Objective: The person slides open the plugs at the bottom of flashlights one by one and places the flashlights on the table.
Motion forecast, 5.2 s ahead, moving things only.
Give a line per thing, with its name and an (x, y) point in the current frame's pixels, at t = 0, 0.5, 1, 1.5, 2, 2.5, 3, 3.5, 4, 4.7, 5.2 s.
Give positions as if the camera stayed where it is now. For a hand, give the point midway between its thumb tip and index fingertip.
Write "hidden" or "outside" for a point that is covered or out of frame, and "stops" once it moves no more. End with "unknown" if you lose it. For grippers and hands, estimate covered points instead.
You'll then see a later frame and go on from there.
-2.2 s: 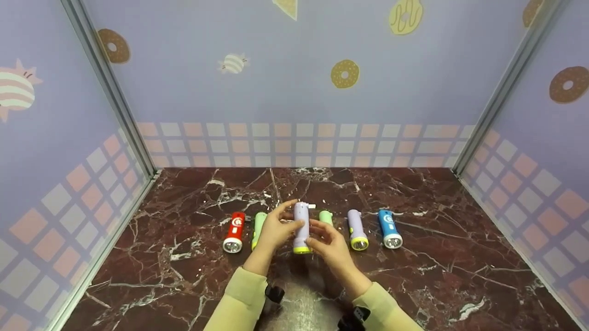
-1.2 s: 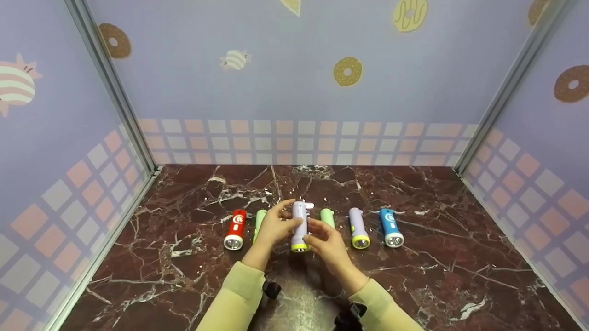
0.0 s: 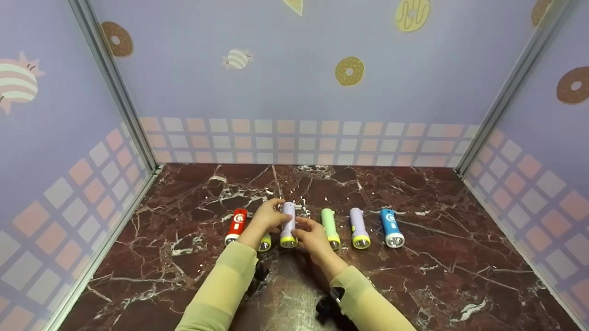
left hand: (285, 207) (284, 211) (283, 217) (281, 217) (282, 218) (282, 218) (283, 215) (288, 198) (299, 198) (315, 205) (321, 213)
right hand: (290, 221) (289, 224) (288, 226) (288, 226) (289, 226) (289, 227) (293, 222) (298, 216) (311, 210) (327, 210) (330, 216)

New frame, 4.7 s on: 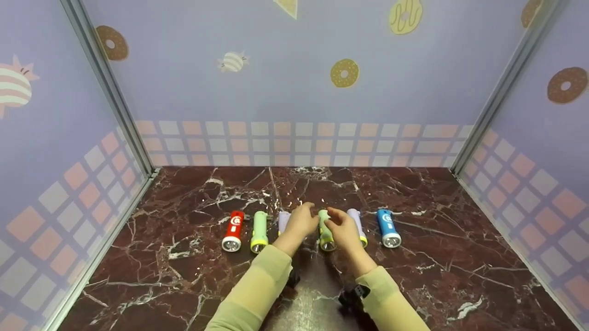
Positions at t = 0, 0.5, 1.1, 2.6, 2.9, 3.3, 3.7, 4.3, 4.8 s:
green flashlight with yellow rim: (326, 230) (326, 230) (326, 229) (318, 221) (314, 222) stops
left hand: (312, 206) (318, 215) (319, 216) (312, 206) (308, 207) (308, 209) stops

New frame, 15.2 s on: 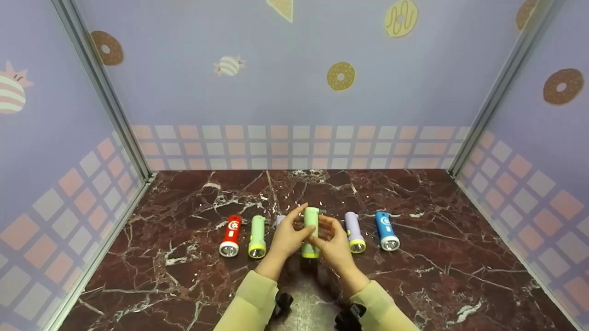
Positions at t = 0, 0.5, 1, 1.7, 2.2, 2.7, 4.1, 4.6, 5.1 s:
left hand: (309, 211) (305, 211) (300, 207) (300, 209) (304, 205) (306, 206) (304, 222) (302, 225) (300, 227)

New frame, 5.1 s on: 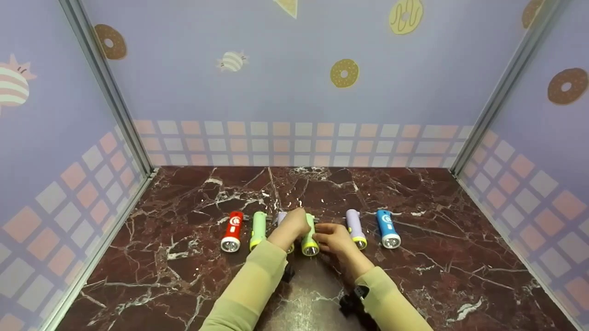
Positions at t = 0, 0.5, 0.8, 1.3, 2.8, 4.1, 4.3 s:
purple flashlight with yellow rim: (355, 229) (355, 229) (355, 229) (355, 229) (355, 229) (346, 223) (343, 222)
right hand: (310, 228) (313, 225) (317, 221) (329, 214) (357, 217) (348, 213) (346, 213)

